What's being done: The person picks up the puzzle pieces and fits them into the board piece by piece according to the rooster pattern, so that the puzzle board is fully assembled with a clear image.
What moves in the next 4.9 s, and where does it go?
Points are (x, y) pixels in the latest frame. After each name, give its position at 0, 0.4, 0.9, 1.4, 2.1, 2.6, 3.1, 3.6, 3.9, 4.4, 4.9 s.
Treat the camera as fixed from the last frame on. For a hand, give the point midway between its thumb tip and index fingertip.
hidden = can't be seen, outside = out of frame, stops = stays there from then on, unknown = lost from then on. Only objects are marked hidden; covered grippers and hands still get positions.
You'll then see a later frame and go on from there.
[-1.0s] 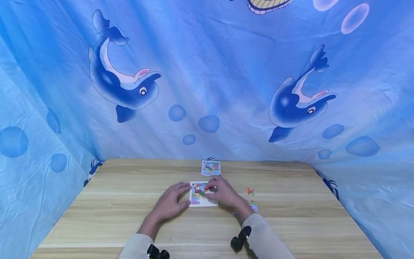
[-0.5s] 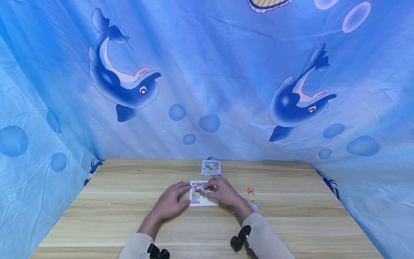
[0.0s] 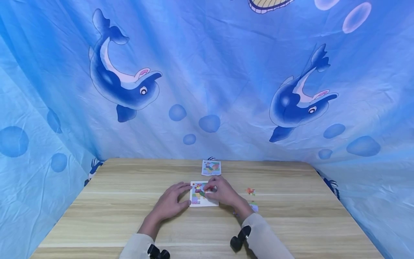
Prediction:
orange puzzle piece: (251, 191) (251, 191) (251, 191) (251, 191) (250, 191) (243, 191) (224, 190) (212, 191) stops
right hand: (200, 195) (201, 194) (225, 190) (250, 194) (250, 195) (243, 194) (224, 193) (211, 195) (210, 194) (209, 194) (206, 194)

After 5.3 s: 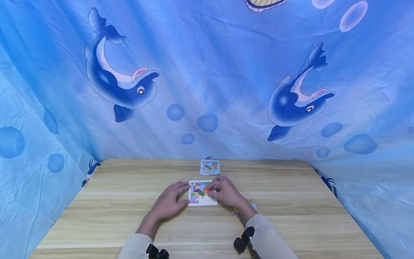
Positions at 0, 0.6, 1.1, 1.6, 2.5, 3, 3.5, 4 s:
yellow and purple puzzle piece: (235, 212) (235, 212) (235, 212) (238, 211) (237, 207) (227, 201) (211, 199) (203, 198)
right hand: (203, 194) (215, 195) (234, 206) (235, 212) (235, 210) (225, 203) (210, 202) (200, 200)

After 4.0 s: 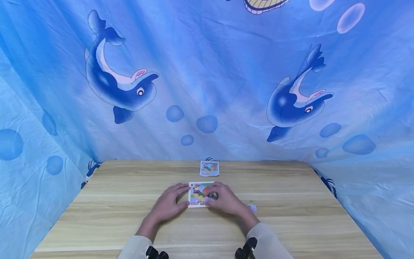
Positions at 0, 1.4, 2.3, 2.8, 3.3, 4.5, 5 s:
lavender and green puzzle piece: (253, 207) (253, 207) (253, 207) hidden hidden (252, 207) (237, 203)
right hand: (200, 201) (196, 203) (198, 203) (219, 200) (242, 205) (251, 210) (236, 206)

